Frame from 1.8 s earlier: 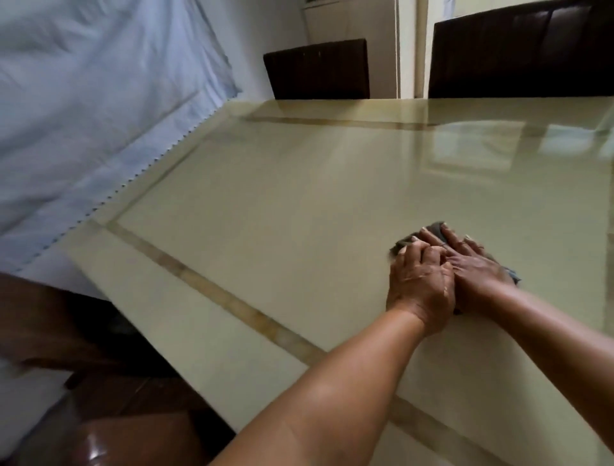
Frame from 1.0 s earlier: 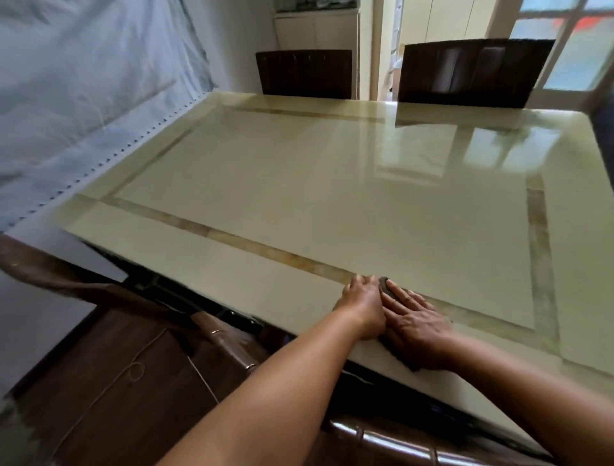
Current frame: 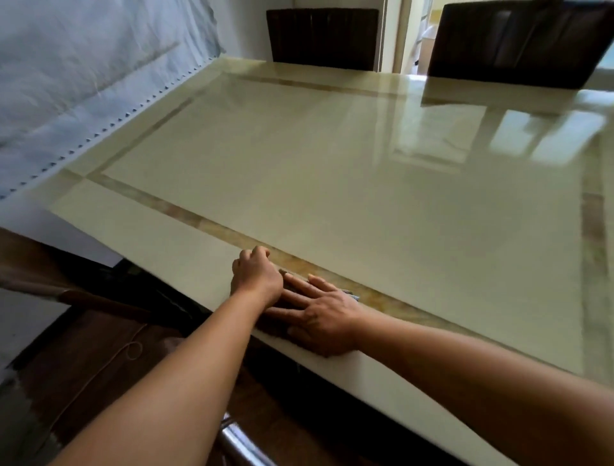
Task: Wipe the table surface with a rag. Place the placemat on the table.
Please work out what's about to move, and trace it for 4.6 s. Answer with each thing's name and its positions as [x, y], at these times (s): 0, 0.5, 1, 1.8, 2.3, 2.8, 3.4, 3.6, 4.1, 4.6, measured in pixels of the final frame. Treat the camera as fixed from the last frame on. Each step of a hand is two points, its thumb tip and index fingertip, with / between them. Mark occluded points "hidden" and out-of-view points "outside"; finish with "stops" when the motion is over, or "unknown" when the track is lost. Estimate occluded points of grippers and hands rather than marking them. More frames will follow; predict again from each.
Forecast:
gray rag: [297, 307] [534, 345] [583, 351] [527, 334] [358, 314] [545, 363] outside outside hidden hidden
left hand: [264, 259]/[263, 248] [363, 281]/[343, 261] [440, 309]/[424, 283] [398, 292]/[389, 274] [323, 269]/[316, 266] [511, 318]/[479, 311] outside outside unknown
right hand: [284, 326]/[258, 302] [537, 355]/[506, 307] [550, 334]/[560, 295] [504, 319]/[510, 283] [326, 331]/[310, 293] [544, 376]/[503, 319] outside outside unknown

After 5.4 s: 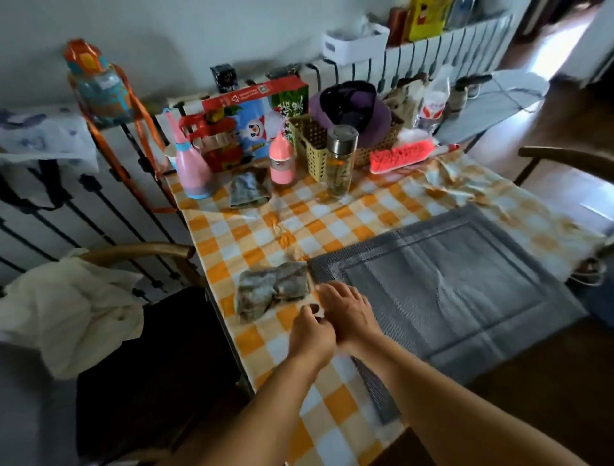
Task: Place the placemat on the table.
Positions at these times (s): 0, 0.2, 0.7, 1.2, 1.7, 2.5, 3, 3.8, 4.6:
dark gray placemat: [443, 293] [443, 293] [435, 291] [455, 291] [466, 292] [440, 292] outside hidden hidden
left hand: [320, 318]/[318, 306] [360, 339]/[354, 335] [378, 327]/[374, 335] [461, 254]/[438, 240] [472, 251]/[441, 240] [425, 283]/[410, 257] outside unknown
right hand: [321, 312]/[315, 282] [382, 335]/[367, 302] [436, 363]/[406, 329] [532, 270]/[530, 251] [515, 252]/[527, 251] [503, 236]/[496, 222] [88, 458]/[79, 430] unknown

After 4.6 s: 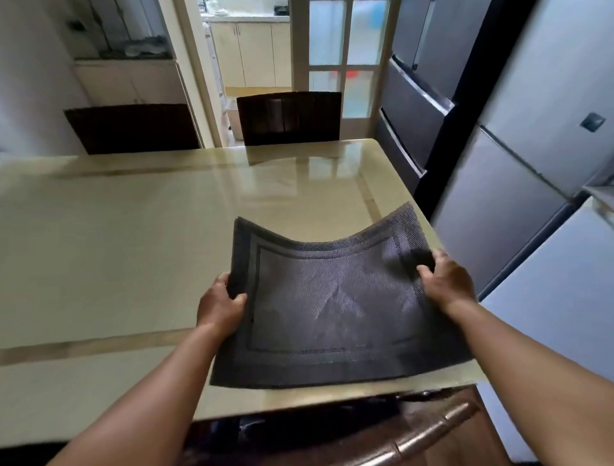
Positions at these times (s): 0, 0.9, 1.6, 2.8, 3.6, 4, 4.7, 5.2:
dark gray placemat: [334, 307] [332, 311] [313, 221] [313, 177] stops
dark gray placemat: hidden hidden [331, 282] [335, 292] [131, 276] [122, 241] [110, 194] [104, 193]
left hand: [245, 292]/[234, 273] [327, 338]/[321, 302] [323, 247]/[319, 230] [342, 277]/[318, 261] [135, 286]/[131, 273] [102, 272]/[100, 254] [100, 213]/[98, 203] [111, 233]/[115, 216]
right hand: [418, 267]/[429, 255] [353, 333]/[348, 297] [325, 237]/[324, 220] [321, 246]/[313, 236] [150, 294]/[148, 270] [125, 279]/[127, 263] [113, 216]/[120, 205] [122, 218]/[122, 201]

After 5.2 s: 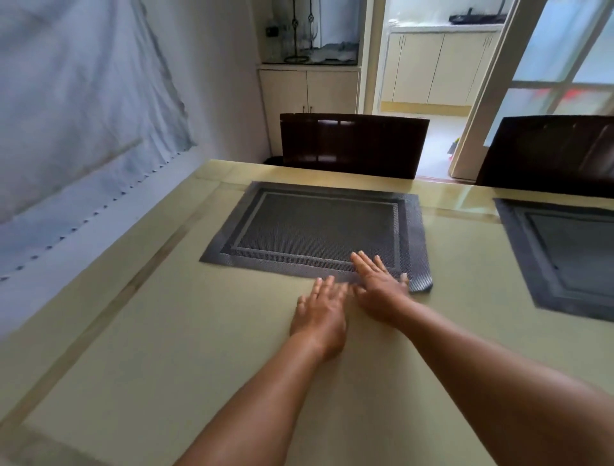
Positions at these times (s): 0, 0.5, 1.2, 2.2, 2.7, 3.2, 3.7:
dark gray placemat: outside outside outside [253, 460] [236, 451] stops
left hand: [342, 305]/[344, 276] outside/[603, 454] outside outside/[203, 446] outside outside outside
right hand: [352, 281]/[350, 252] outside/[597, 431] outside outside outside outside outside

